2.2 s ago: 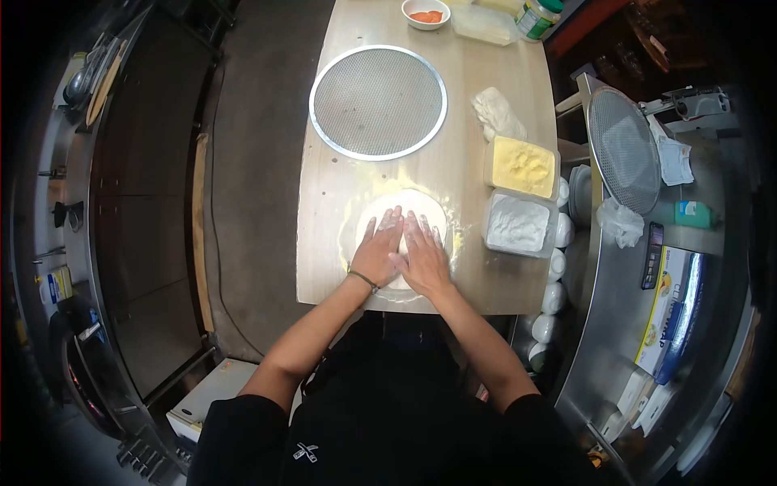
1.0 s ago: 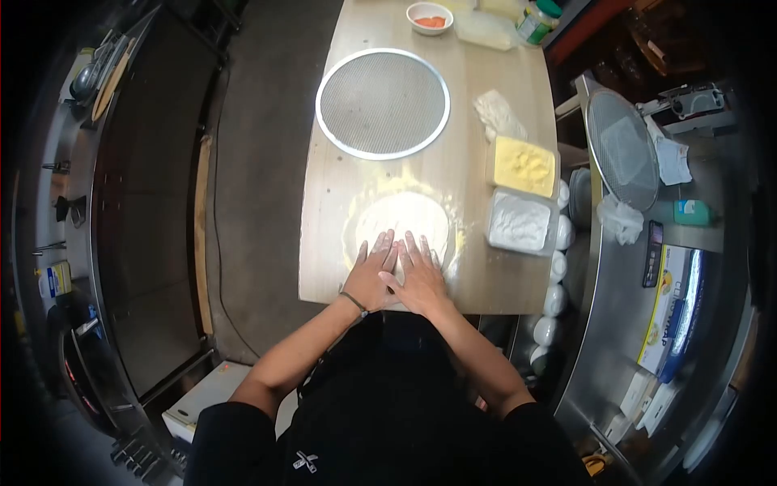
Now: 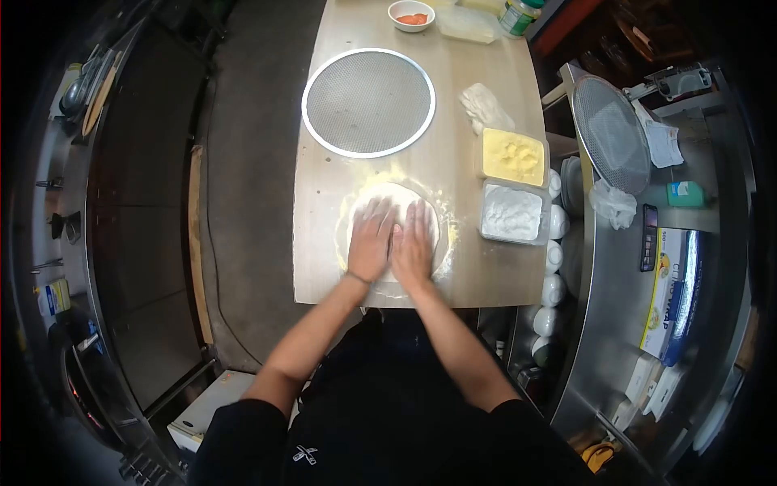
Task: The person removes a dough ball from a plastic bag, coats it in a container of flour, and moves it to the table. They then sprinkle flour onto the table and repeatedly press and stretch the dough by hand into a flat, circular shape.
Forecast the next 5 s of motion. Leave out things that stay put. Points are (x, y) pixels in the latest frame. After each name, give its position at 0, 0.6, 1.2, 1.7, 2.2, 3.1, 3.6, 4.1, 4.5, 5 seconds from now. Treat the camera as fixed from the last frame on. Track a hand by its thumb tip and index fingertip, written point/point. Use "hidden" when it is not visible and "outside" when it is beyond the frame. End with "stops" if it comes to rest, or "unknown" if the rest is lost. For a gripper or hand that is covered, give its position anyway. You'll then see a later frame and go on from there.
round pizza dough: (395, 228) (396, 232) (395, 235) (397, 231) (387, 219) (385, 217) (389, 246) stops
left hand: (394, 230)/(391, 201) (396, 238)/(383, 208) (396, 233)/(385, 201) (405, 231)/(394, 199) (399, 224)/(389, 190) (386, 209)/(381, 178) (380, 265)/(377, 233) (394, 240)/(393, 204) (392, 246)/(380, 208) (377, 228)/(368, 218)
right hand: (396, 223)/(410, 200) (387, 233)/(391, 204) (383, 233)/(396, 200) (389, 239)/(403, 209) (378, 218)/(400, 184) (373, 215)/(390, 184) (377, 261)/(392, 227) (378, 244)/(397, 211) (382, 263)/(403, 230) (405, 231)/(412, 219)

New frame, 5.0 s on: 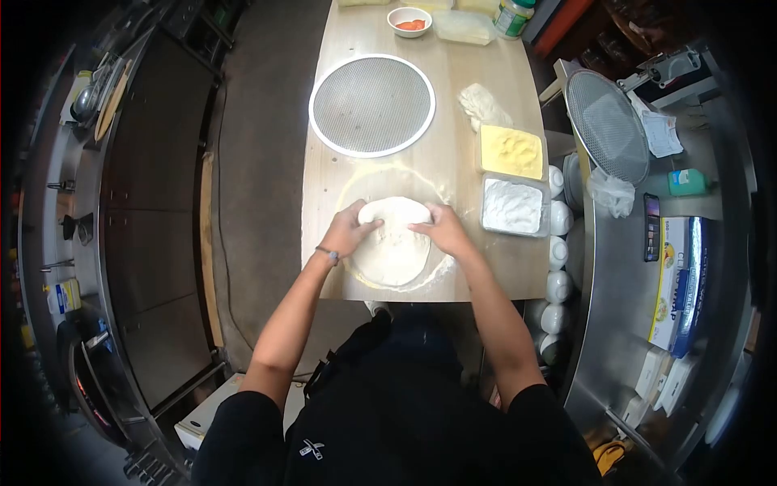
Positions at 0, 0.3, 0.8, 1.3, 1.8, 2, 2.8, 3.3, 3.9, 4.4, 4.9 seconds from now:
round pizza dough: (392, 239) (407, 230) (402, 238) (402, 236) (403, 239) (403, 241) (406, 232) (402, 234) stops
left hand: (381, 221)/(373, 212) (387, 274)/(393, 257) (407, 241)/(401, 210) (407, 235)/(396, 198) (402, 291)/(394, 242) (401, 309)/(393, 260) (368, 271)/(369, 253) (406, 264)/(396, 227) (401, 238)/(389, 201) (412, 262)/(393, 214) (401, 288)/(386, 243)
right hand: (408, 224)/(415, 214) (445, 264)/(436, 251) (394, 241)/(411, 207) (389, 221)/(410, 197) (389, 278)/(405, 242) (389, 295)/(404, 260) (449, 247)/(446, 233) (397, 258)/(409, 226) (392, 232)/(409, 201) (386, 245)/(406, 213) (380, 281)/(402, 242)

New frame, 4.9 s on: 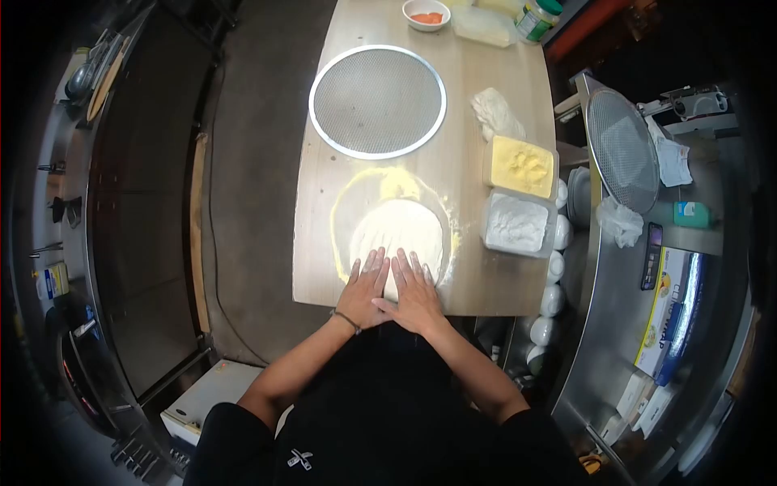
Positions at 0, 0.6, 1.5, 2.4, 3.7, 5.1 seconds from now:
round pizza dough: (396, 249) (394, 251) (395, 253) (396, 255) (399, 247) (411, 271)
left hand: (396, 300)/(383, 252) (392, 282)/(380, 250) (390, 285)/(379, 238) (376, 252)/(370, 236) (385, 232)/(358, 214) (392, 252)/(393, 242)
right hand: (375, 293)/(400, 252) (399, 292)/(415, 258) (393, 265)/(410, 226) (412, 243)/(416, 230) (393, 235)/(397, 199) (402, 252)/(405, 231)

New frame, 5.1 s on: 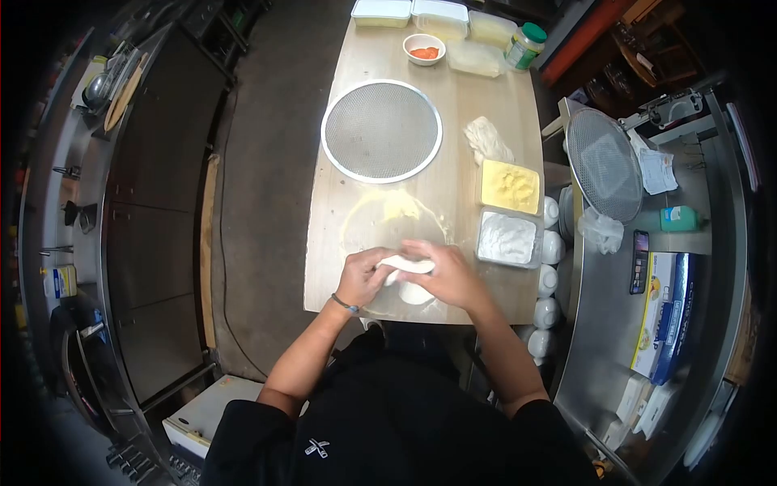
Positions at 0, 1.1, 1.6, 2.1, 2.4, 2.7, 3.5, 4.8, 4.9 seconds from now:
round pizza dough: (409, 276) (403, 289) (403, 255) (407, 259) (413, 255) (415, 255) (394, 249) (403, 244) (403, 244)
container of white flour: (507, 239) (507, 239) (507, 239) (507, 239) (507, 239) (507, 239) (507, 239) (513, 192) (512, 185)
container of yellow cornmeal: (510, 187) (510, 187) (510, 187) (510, 187) (510, 187) (510, 187) (510, 187) (516, 146) (515, 140)
left hand: (393, 261)/(394, 253) (379, 275)/(368, 261) (391, 239)/(370, 231) (398, 256)/(397, 242) (402, 246)/(399, 242) (406, 256)/(399, 250) (396, 225)/(393, 212) (486, 133)/(475, 140) (487, 128)/(475, 130)
right hand: (401, 258)/(404, 241) (430, 277)/(432, 269) (403, 247)/(410, 222) (408, 259)/(412, 243) (414, 251)/(419, 238) (418, 256)/(419, 242) (412, 237)/(411, 225) (524, 201)/(520, 201) (523, 195)/(519, 198)

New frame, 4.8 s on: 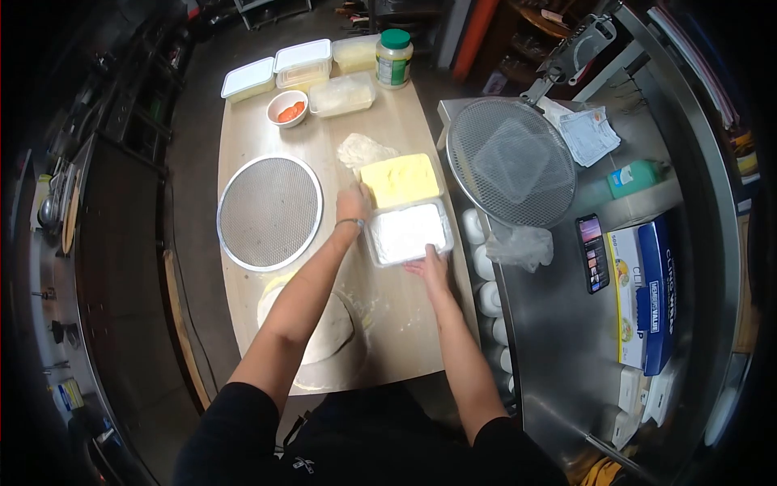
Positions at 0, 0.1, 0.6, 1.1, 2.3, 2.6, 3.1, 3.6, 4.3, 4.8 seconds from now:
round pizza dough: (310, 323) (310, 323) (300, 320) (316, 333) (322, 331) (312, 341) (301, 343) (292, 353) (317, 332) (316, 341)
left hand: (364, 178)/(358, 189) (364, 173)/(357, 178) (305, 323)/(283, 306) (305, 314)/(298, 289) (309, 321)/(292, 303) (286, 337)/(291, 324) (300, 346)/(301, 328) (282, 353)/(276, 345) (308, 312)/(288, 310) (302, 326)/(296, 322)
right hand: (427, 237)/(428, 235) (423, 232)/(426, 232) (302, 324)/(294, 303) (311, 329)/(317, 303) (311, 330)/(303, 283) (304, 333)/(318, 321) (296, 346)/(303, 333) (303, 352)/(301, 338) (316, 320)/(315, 294) (316, 337)/(312, 316)

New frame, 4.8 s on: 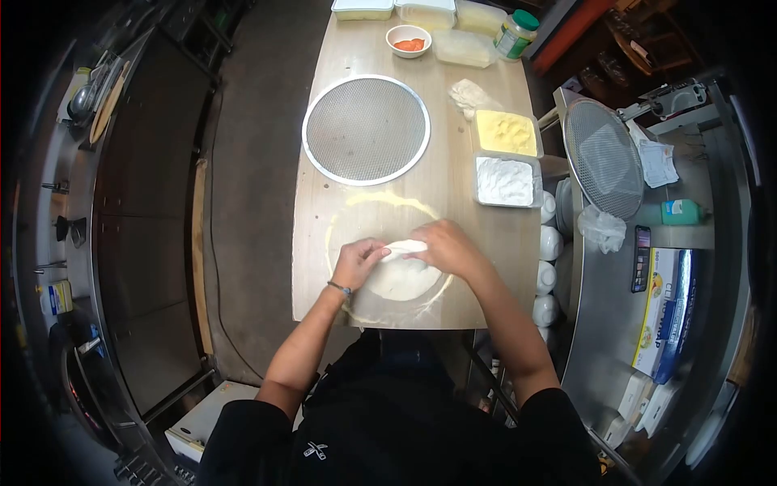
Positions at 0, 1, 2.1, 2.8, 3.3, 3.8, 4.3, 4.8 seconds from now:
round pizza dough: (402, 267) (407, 270) (388, 257) (384, 259) (388, 251) (385, 266) (384, 273) (390, 271)
left hand: (388, 249)/(379, 244) (390, 259)/(399, 254) (380, 217)/(374, 201) (389, 238)/(382, 208) (391, 263)/(381, 231) (379, 235)/(358, 210) (376, 245)/(371, 237) (392, 251)/(389, 242)
right hand: (407, 261)/(406, 239) (414, 276)/(412, 258) (419, 220)/(424, 206) (384, 270)/(400, 245) (385, 255)/(388, 222) (381, 266)/(402, 243) (393, 248)/(398, 238) (391, 257)/(392, 250)

